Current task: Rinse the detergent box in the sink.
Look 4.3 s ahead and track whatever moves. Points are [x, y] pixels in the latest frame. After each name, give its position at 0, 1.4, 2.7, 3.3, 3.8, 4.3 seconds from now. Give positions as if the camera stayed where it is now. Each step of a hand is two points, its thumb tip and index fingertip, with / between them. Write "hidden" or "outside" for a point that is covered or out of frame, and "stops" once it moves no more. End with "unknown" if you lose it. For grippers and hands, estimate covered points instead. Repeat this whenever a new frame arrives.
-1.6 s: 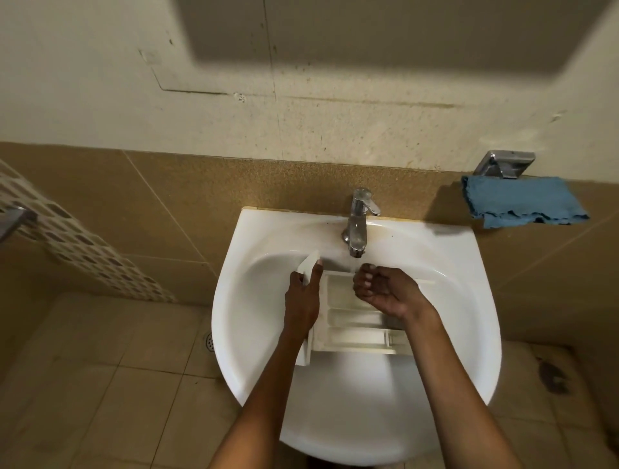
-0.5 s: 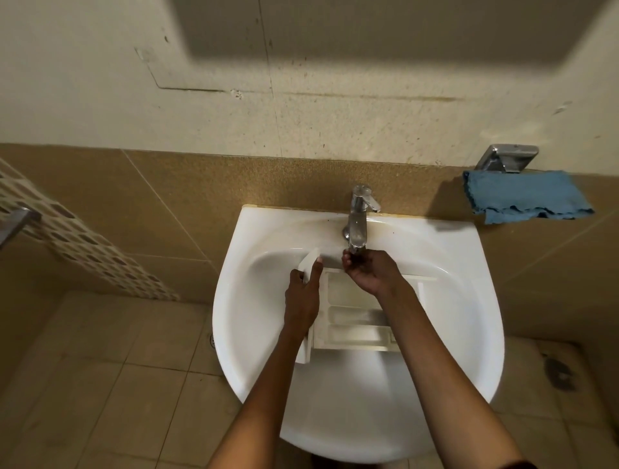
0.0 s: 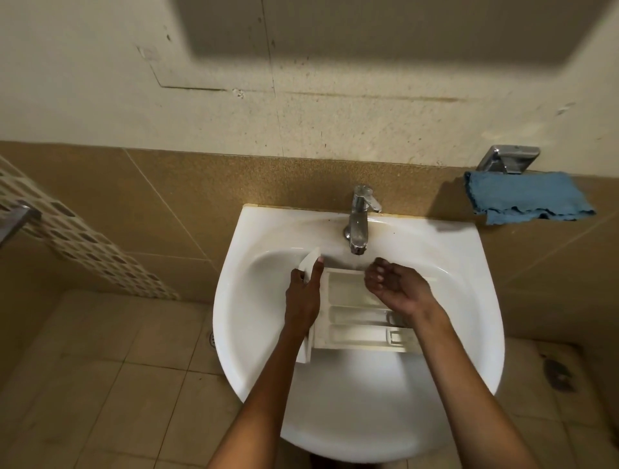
white plastic detergent drawer: [359, 313] [363, 313] [364, 313] [364, 315] [373, 312] [379, 312]
left hand: [318, 261]/[310, 271] [318, 261]/[309, 273] [298, 261]/[302, 258] [297, 265]/[299, 262] [299, 263]/[301, 260] [299, 262]/[304, 258]
right hand: [374, 274]/[382, 265] [425, 337]/[420, 332] [409, 313]/[407, 306] [341, 269]/[330, 263] [314, 282]/[325, 266] [312, 284]/[327, 263]

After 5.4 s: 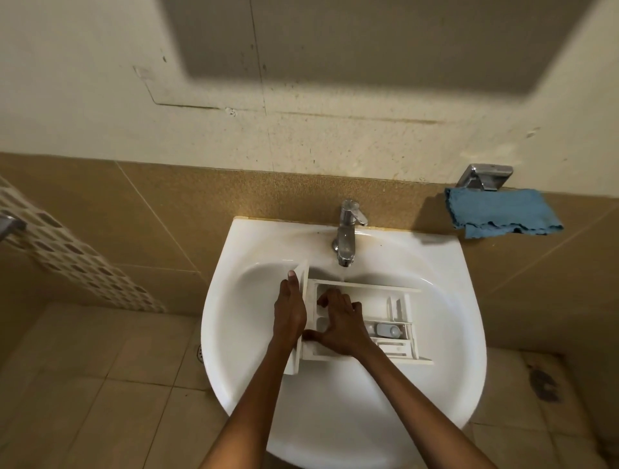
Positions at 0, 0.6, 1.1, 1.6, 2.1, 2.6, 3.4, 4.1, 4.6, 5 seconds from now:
white plastic detergent drawer: [366, 323] [365, 323] [364, 324] [349, 325] [349, 325] [356, 325] [339, 316] [344, 317] [344, 320] [345, 323]
left hand: [291, 273]/[291, 271] [291, 273]/[294, 271] [291, 273]/[293, 271] [291, 272]/[293, 272] [293, 273]/[296, 274] [293, 274]/[297, 273] [286, 282]/[283, 266] [293, 272]/[304, 283] [287, 280]/[292, 291] [288, 262]/[277, 260]
right hand: [295, 335]/[319, 299] [297, 353]/[317, 307] [298, 353]/[317, 308] [346, 283]/[340, 280] [326, 289]/[322, 290] [301, 307]/[322, 311] [385, 266]/[372, 264] [351, 266]/[342, 258] [350, 277]/[345, 267] [342, 285]/[343, 276]

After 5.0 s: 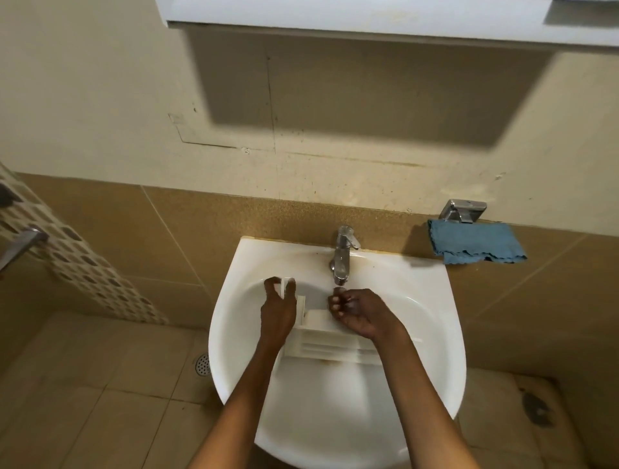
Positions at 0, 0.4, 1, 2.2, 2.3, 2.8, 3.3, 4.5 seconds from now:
left hand: [289, 280]/[279, 278] [284, 276]/[283, 272] [285, 277]/[284, 274] [278, 280]/[290, 279] [277, 281]/[290, 280] [277, 283]/[291, 280] [277, 281]/[295, 282] [273, 285]/[287, 280]
right hand: [337, 302]/[338, 295] [316, 318]/[317, 317] [314, 318]/[317, 320] [338, 288]/[338, 285] [352, 290]/[354, 283] [312, 296]/[306, 292] [301, 292]/[308, 297] [360, 288]/[360, 283]

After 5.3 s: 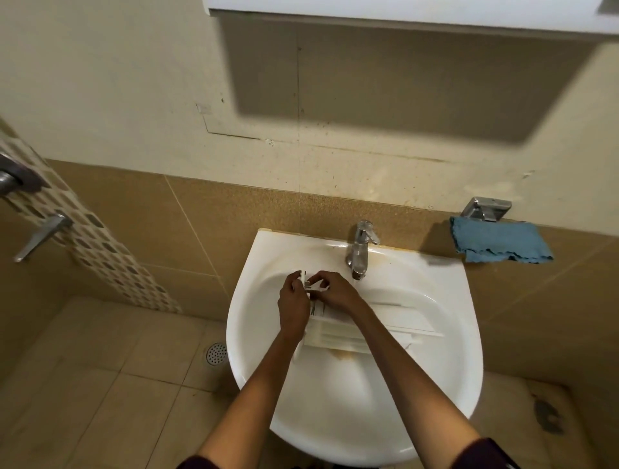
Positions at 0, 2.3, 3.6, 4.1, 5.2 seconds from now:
left hand: [295, 281]/[303, 271] [305, 282]/[301, 275] [303, 279]/[298, 271] [305, 281]/[298, 273] [307, 292]/[302, 279]
right hand: [305, 293]/[307, 285] [376, 284]/[380, 280] [403, 318]/[395, 314] [419, 319]/[409, 311] [395, 303]/[393, 308]

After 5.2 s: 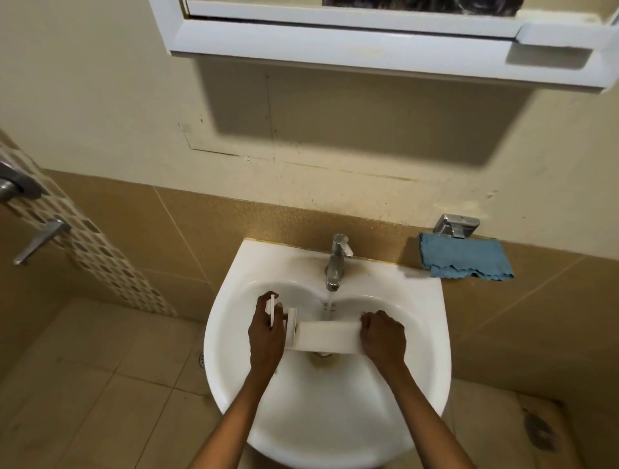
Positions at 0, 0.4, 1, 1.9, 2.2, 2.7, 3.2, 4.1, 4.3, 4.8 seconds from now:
white plastic detergent drawer: [326, 336] [322, 343] [314, 359] [320, 364] [320, 366] [321, 366] [327, 365] [321, 354] [314, 353] [315, 352]
left hand: [278, 302]/[276, 290] [274, 314]/[277, 297] [266, 304]/[279, 317] [291, 328]/[276, 315] [292, 329]/[279, 316] [297, 330]/[282, 318] [294, 328]/[285, 316] [296, 329]/[273, 312] [289, 325]/[269, 308] [288, 323]/[270, 307]
right hand: [368, 314]/[367, 319] [338, 301]/[333, 294] [323, 299]/[323, 293] [358, 350]/[346, 352] [326, 345]/[322, 344] [325, 346]/[317, 343] [334, 302]/[331, 295] [333, 326]/[330, 326] [302, 335]/[289, 330] [326, 341]/[309, 330]

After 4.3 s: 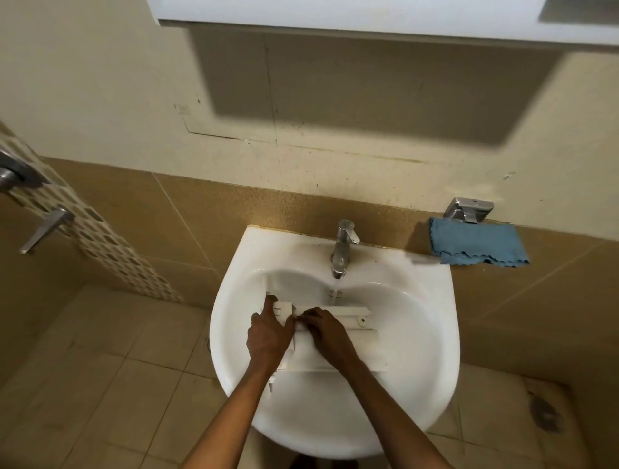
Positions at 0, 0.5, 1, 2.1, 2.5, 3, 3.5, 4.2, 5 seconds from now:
white plastic detergent drawer: [319, 340] [320, 340] [324, 340] [334, 330] [332, 329] [329, 332] [332, 334] [331, 330] [325, 327]
left hand: [294, 313]/[273, 296] [293, 311]/[274, 295] [294, 312]/[277, 295] [301, 322]/[282, 293] [304, 324]/[280, 306] [300, 331]/[278, 306] [297, 341]/[272, 301] [299, 338]/[277, 294] [270, 283]/[284, 282]
right hand: [307, 323]/[294, 318] [332, 329]/[314, 318] [332, 284]/[329, 278] [384, 310]/[370, 294] [340, 286]/[334, 277] [341, 287]/[347, 279] [302, 292]/[298, 292] [309, 279]/[302, 282] [357, 281]/[350, 273]

